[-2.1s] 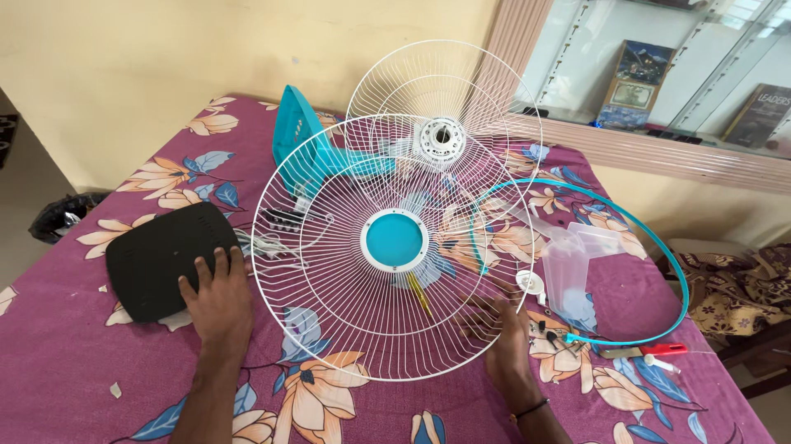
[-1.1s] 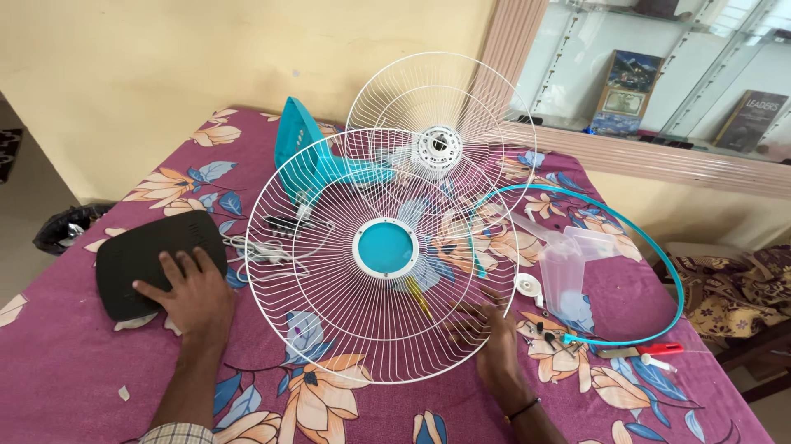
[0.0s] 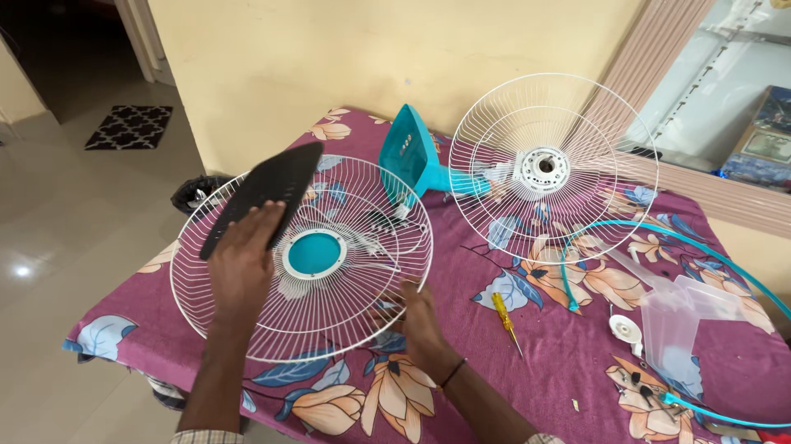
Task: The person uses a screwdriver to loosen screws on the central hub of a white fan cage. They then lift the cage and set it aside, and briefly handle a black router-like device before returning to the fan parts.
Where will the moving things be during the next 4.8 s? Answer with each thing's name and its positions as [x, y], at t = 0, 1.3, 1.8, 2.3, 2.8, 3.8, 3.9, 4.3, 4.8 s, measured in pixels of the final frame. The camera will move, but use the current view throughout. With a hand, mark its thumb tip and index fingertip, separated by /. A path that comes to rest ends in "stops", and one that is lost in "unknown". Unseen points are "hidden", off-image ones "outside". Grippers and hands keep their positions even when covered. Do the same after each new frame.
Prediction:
white front fan grille with teal hub: [313, 254] [423, 229] stops
black vented plastic base plate: [263, 200] [575, 283] [612, 307] [564, 310] [574, 293] [789, 397] [788, 401] [780, 394] [743, 375]
translucent fan blade: [677, 298] [677, 298] [677, 298] [677, 298] [677, 298] [677, 298] [677, 298] [677, 287] [704, 272]
left hand: [266, 244]/[278, 202] [554, 325]/[584, 314] [575, 369]/[572, 299] [521, 283]/[526, 286] [513, 272]/[513, 261] [688, 373]/[685, 324] [687, 389]/[685, 326] [676, 355]/[655, 320] [637, 318]/[660, 289]
right hand: [403, 280]/[390, 284] [605, 322]/[581, 315] [644, 345]/[635, 330] [612, 335]/[598, 317] [622, 340]/[604, 331] outside outside outside outside/[768, 421]

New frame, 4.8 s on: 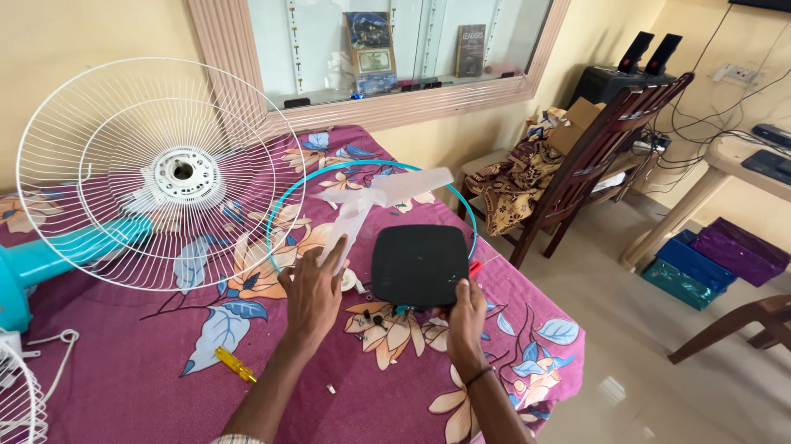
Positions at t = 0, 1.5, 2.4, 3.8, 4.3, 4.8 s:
black vented plastic base plate: [420, 265] [377, 248] stops
translucent fan blade: [363, 201] [375, 245] [392, 224] stops
yellow screwdriver: [236, 366] [236, 366] [236, 366] [308, 295] [360, 284] [371, 295]
left hand: [342, 272]/[342, 238] [318, 338]/[314, 300] [201, 329]/[181, 308] [80, 379]/[64, 375] [236, 325]/[223, 307] [177, 315]/[158, 301]
right hand: [465, 281]/[448, 283] [363, 285]/[353, 282] [377, 256]/[394, 230] [305, 300]/[306, 280] [355, 292]/[361, 279] [295, 275]/[302, 259]

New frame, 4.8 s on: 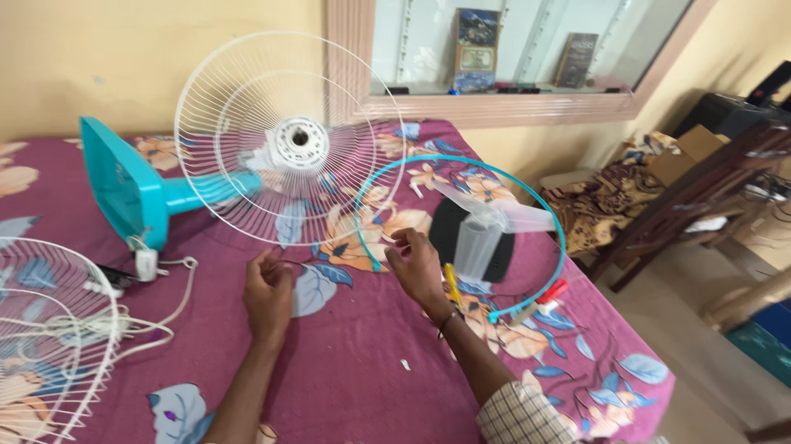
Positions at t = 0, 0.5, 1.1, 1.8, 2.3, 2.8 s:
teal fan body with white rear cage: [272, 155] [272, 155] [270, 159] [286, 218] [282, 238] [284, 232]
left hand: [286, 267]/[271, 252] [270, 257]/[242, 242] [240, 254]/[211, 252] [193, 248]/[187, 242] [186, 281]/[163, 286] [266, 260]/[226, 236]
right hand: [388, 251]/[396, 237] [363, 213]/[376, 210] [362, 218]/[358, 212] [407, 293]/[406, 269] [415, 308]/[409, 278] [414, 297]/[400, 297]

